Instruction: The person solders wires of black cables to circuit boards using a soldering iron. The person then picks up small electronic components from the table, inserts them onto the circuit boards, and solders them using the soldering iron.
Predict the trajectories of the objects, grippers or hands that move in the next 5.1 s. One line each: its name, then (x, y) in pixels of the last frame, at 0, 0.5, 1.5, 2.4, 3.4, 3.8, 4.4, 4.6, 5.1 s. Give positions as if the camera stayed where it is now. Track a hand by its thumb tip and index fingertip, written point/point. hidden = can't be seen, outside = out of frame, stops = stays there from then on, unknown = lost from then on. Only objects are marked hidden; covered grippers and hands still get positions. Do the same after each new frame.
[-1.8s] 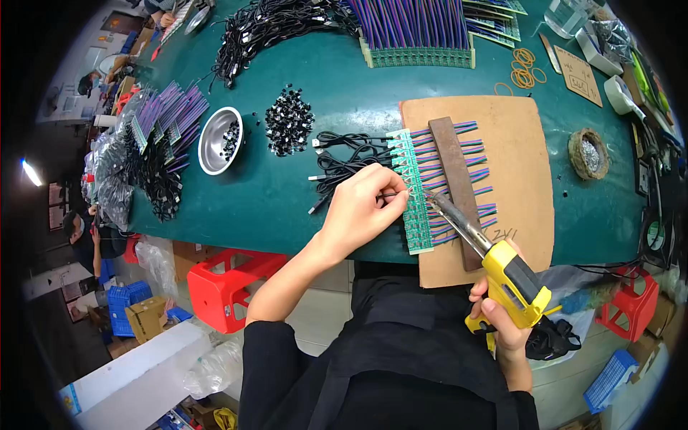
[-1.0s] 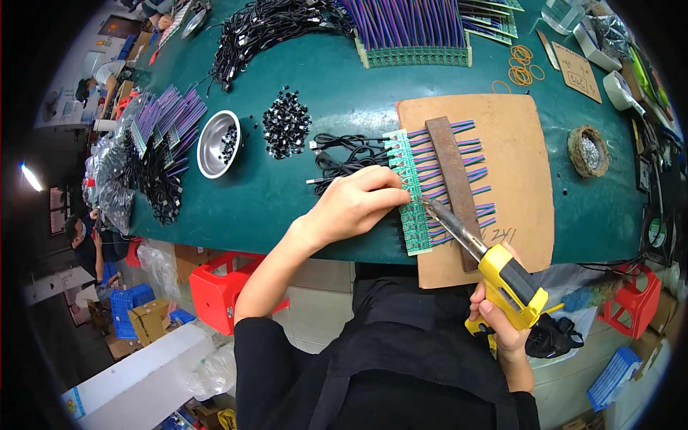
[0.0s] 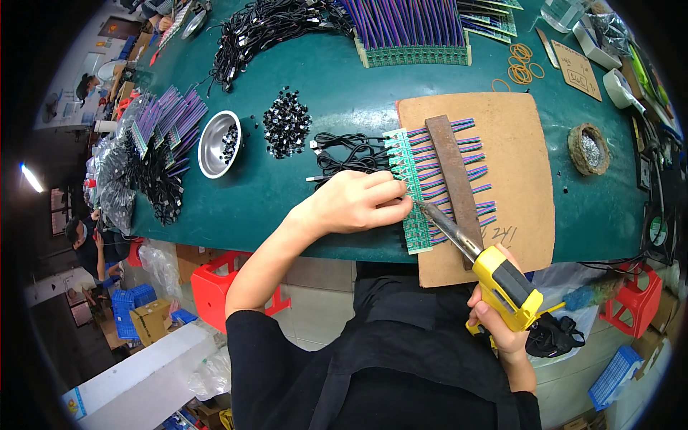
yellow soldering gun: (495, 273) (496, 274) hidden (552, 245) (525, 240) (533, 248) (548, 239) (551, 255) (515, 235)
black USB cable: hidden hidden hidden hidden hidden (320, 28) (343, 57) (344, 63) (391, 229)
left hand: (388, 207)/(404, 204) (391, 209)/(407, 207) (406, 200)/(397, 199) (403, 200)/(404, 193) (390, 207)/(398, 197) (319, 39)/(325, 26) (345, 41)/(335, 28) (341, 42)/(333, 33) (427, 231)/(422, 229)
right hand: (478, 306)/(496, 249) (479, 306)/(495, 254) (616, 202)/(632, 170) (532, 280)/(535, 232) (505, 276)/(499, 244) (513, 284)/(509, 253) (528, 277)/(523, 240) (529, 289)/(529, 253) (474, 268)/(523, 207)

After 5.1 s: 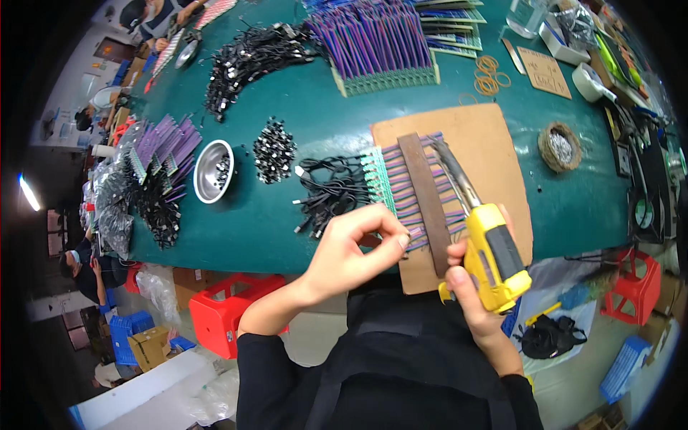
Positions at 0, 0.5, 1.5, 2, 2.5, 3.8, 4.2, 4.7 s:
yellow soldering gun: (487, 236) (454, 259) (475, 279) (482, 281) (478, 275) (515, 251) (520, 253) (500, 234)
black USB cable: (371, 241) (393, 290) (370, 234) (370, 231) (368, 226) hidden hidden hidden
black USB cable: hidden hidden hidden hidden hidden (306, 54) (302, 69) (408, 268)
left hand: (403, 240)/(399, 239) (420, 287)/(417, 279) (382, 226)/(377, 224) (383, 227)/(376, 222) (382, 221)/(378, 219) (316, 72)/(320, 62) (296, 66)/(298, 65) (407, 266)/(426, 257)
right hand: (451, 271)/(493, 210) (434, 284)/(463, 234) (460, 311)/(476, 256) (460, 314)/(473, 261) (459, 309)/(476, 256) (497, 287)/(499, 257) (499, 287)/(501, 260) (468, 267)/(484, 228)

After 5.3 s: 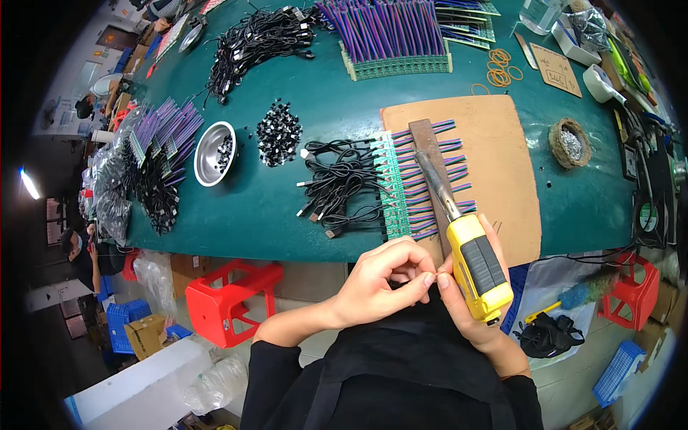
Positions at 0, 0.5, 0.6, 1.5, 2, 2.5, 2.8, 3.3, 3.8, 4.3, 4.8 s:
yellow soldering gun: (471, 245) (502, 261) (503, 267) (501, 270) (490, 276) (486, 275) (483, 277) (512, 261) (520, 248) (524, 231) (492, 235)
black USB cable: (399, 284) (370, 219) (370, 219) (374, 220) (359, 265) (358, 264) (358, 267) (353, 266) (360, 244) stops
black USB cable: hidden hidden hidden hidden hidden hidden hidden hidden (306, 49) (339, 192) (406, 285)
left hand: (430, 278)/(428, 276) (391, 214)/(388, 209) (390, 214)/(387, 209) (390, 211)/(384, 208) (385, 214)/(388, 207) (385, 217)/(389, 211) (383, 225)/(391, 215) (383, 224)/(391, 215) (322, 59)/(314, 48) (351, 179)/(350, 151) (388, 298)/(409, 266)
right hand: (444, 274)/(478, 218) (479, 293)/(503, 237) (481, 299)/(503, 243) (481, 304)/(503, 245) (471, 310)/(485, 256) (468, 310)/(485, 255) (467, 313)/(479, 258) (492, 295)/(500, 247) (503, 281)/(504, 253) (499, 263)/(506, 236) (462, 269)/(498, 209)

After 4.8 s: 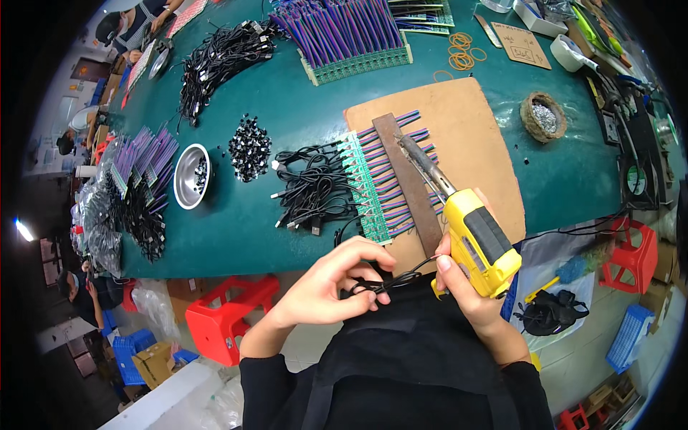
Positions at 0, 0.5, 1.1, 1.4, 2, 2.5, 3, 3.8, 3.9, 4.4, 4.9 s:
yellow soldering gun: (469, 221) (451, 249) (434, 253) (435, 250) (486, 250) (471, 265) (480, 266) (476, 272) (474, 272) (493, 268) (497, 242)
black USB cable: (387, 283) (372, 296) (357, 290) (358, 291) (332, 231) (343, 234) (342, 235) (338, 231) (338, 231) (342, 239) (309, 275)
left hand: (371, 298)/(389, 264) (414, 290)/(415, 285) (400, 278)/(400, 272) (402, 278)/(398, 271) (362, 217)/(358, 214) (369, 219)/(362, 219) (369, 220)/(362, 219) (367, 238)/(373, 226) (367, 237)/(372, 225) (368, 238)/(373, 229) (363, 219)/(364, 211)
right hand: (442, 260)/(472, 194) (428, 275)/(454, 218) (418, 273)/(445, 221) (417, 271)/(448, 218) (463, 284)/(485, 222) (457, 302)/(466, 246) (463, 302)/(474, 244) (463, 308)/(475, 249) (459, 307)/(467, 252) (476, 303)/(492, 241) (481, 283)/(480, 241)

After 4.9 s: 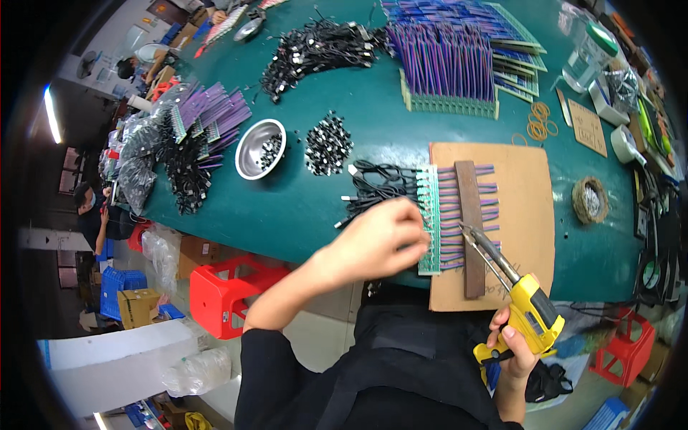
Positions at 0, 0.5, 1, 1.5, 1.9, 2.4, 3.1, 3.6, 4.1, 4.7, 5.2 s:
yellow soldering gun: (527, 299) (530, 292) (528, 284) (547, 271) (549, 268) (543, 267) (522, 283) (499, 286) (518, 299) (512, 321) (504, 319)
black USB cable: hidden (361, 55) (355, 66) (412, 197) (456, 273) (453, 264) (446, 294) (437, 304) (407, 263) stops
left hand: (421, 247)/(424, 240) (363, 69)/(368, 62) (365, 61)/(358, 53) (418, 182)/(418, 179) (415, 266)/(418, 256) (415, 258)/(416, 252) (472, 297)/(471, 289) (460, 305)/(460, 297) (422, 256)/(418, 254) (421, 261)/(418, 255) unknown
right hand: (504, 331)/(513, 295) (513, 319)/(515, 295) (507, 313)/(517, 283) (516, 288)/(539, 261) (519, 285)/(539, 261) (508, 286)/(521, 269) (488, 301)/(528, 259) (475, 302)/(517, 262) (497, 324)/(504, 292) (498, 348)/(511, 298) (487, 345)/(499, 302)

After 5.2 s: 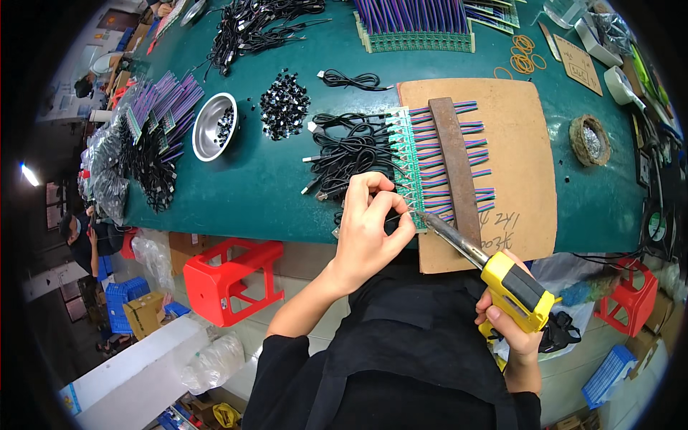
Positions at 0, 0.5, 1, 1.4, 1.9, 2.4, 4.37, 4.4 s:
yellow soldering gun: (506, 278) (512, 281) (516, 283) (515, 284) (507, 284) (522, 285) (558, 234) (559, 234)
black USB cable: (393, 222) (393, 222) (394, 224) (396, 225) (387, 222) (388, 229) (363, 215) (363, 215)
right hand: (490, 310)/(500, 258) (494, 312)/(506, 258) (499, 314)/(511, 258) (498, 314)/(510, 258) (491, 315)/(505, 256) (503, 316)/(517, 259) (535, 264)/(539, 228) (536, 265)/(539, 229)

